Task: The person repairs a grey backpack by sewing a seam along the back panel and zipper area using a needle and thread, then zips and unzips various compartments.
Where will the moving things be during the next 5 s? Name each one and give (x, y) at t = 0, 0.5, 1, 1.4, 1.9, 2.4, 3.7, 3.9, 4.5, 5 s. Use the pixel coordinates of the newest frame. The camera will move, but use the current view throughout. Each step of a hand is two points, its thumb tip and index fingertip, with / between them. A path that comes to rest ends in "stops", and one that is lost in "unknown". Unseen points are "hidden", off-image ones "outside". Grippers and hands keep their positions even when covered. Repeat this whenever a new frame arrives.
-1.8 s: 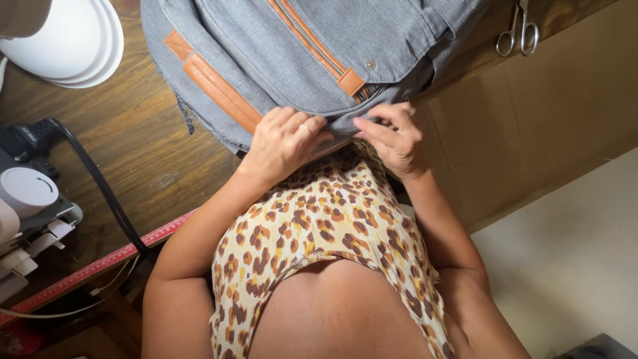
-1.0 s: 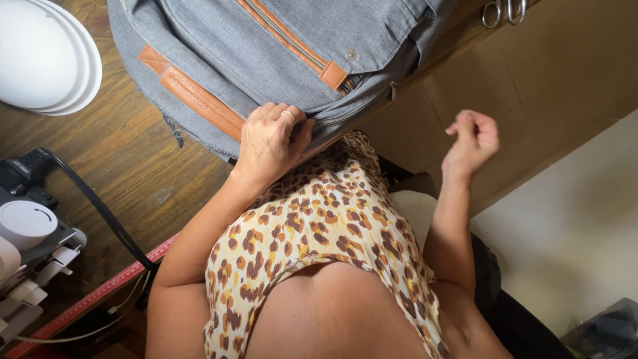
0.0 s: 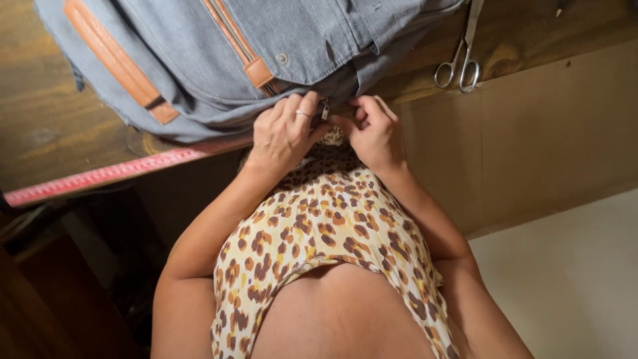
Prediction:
grey backpack: (239, 55) (233, 58) (229, 59) (231, 62) (231, 62) (231, 62) (277, 45) (297, 24) (308, 24) (301, 42)
metal scissors: (465, 52) (465, 52) (447, 58) (410, 146) (349, 145) (417, 137) (534, 40) stops
left hand: (328, 125)/(314, 93) (323, 113)/(321, 110) (306, 116)/(297, 118) (294, 130)/(288, 133) (292, 132)/(290, 136) (278, 147)/(274, 151) (256, 132)/(249, 117) (262, 120)/(253, 101) (290, 113)/(282, 125) (280, 115)/(280, 131)
right hand: (338, 115)/(350, 107) (319, 129)/(323, 132) (432, 97)/(450, 86) (402, 159)/(405, 138) (368, 180)/(365, 161) (418, 169)/(419, 137) (250, 120)/(239, 96) (280, 88)/(260, 71) (316, 52)/(302, 50) (290, 78)/(285, 75)

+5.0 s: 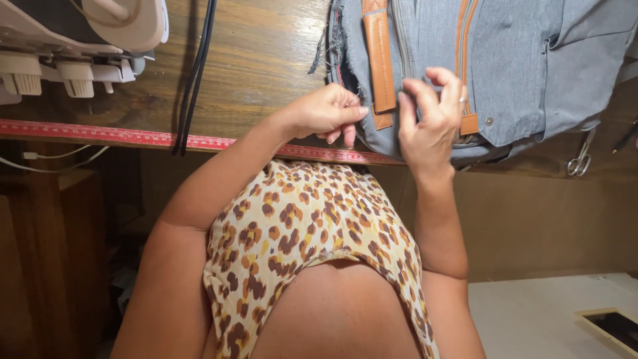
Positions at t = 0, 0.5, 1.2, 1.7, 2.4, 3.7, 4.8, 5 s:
grey backpack: (478, 75) (471, 73) (466, 66) (466, 61) (469, 65) (468, 55) (483, 59) (485, 58)
left hand: (365, 113)/(357, 127) (356, 98)/(352, 106) (350, 95)/(347, 101) (375, 63)/(386, 66) (372, 98)/(367, 97) (386, 141)/(402, 93) (373, 16)/(360, 23) (374, 3)/outside
right hand: (409, 90)/(406, 85) (365, 115)/(366, 114) (384, 114)/(380, 117) (380, 122)/(381, 123) (389, 96)/(391, 91) (372, 52)/(387, 42) (391, 13)/(393, 18) (395, 22)/(396, 30)

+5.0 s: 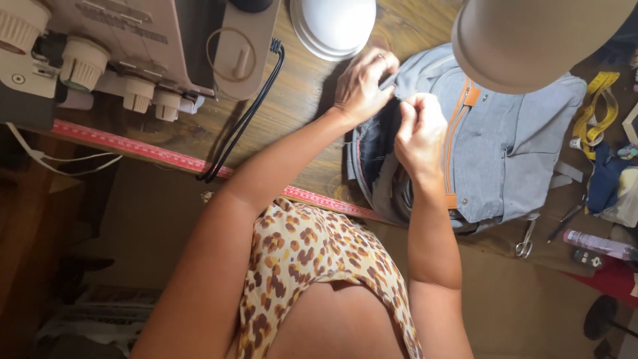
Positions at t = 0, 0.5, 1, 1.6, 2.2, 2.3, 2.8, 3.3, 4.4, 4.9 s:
grey backpack: (474, 142) (489, 160) (478, 166) (475, 169) (471, 169) (472, 168) (469, 166) (476, 170) (449, 168) (469, 184)
grey fabric strip: hidden hidden (370, 108) (358, 111) (353, 146) (331, 150) (312, 87) (353, 118) stops
left hand: (393, 88)/(391, 76) (415, 123)/(412, 121) (370, 133)/(364, 119) (361, 183)/(375, 126) (324, 156)/(326, 151) (304, 149)/(307, 149) (326, 168)/(351, 143) (383, 114)/(397, 114) (385, 151)/(366, 149) (369, 177)/(373, 160)
right hand: (411, 105)/(411, 110) (448, 144)/(443, 147) (417, 146)/(403, 145) (391, 152)/(394, 158) (391, 164)/(388, 150) (392, 164)/(388, 150) (394, 153)/(393, 150) (389, 161)/(404, 154) (424, 216)/(417, 215) (408, 220)/(409, 222)

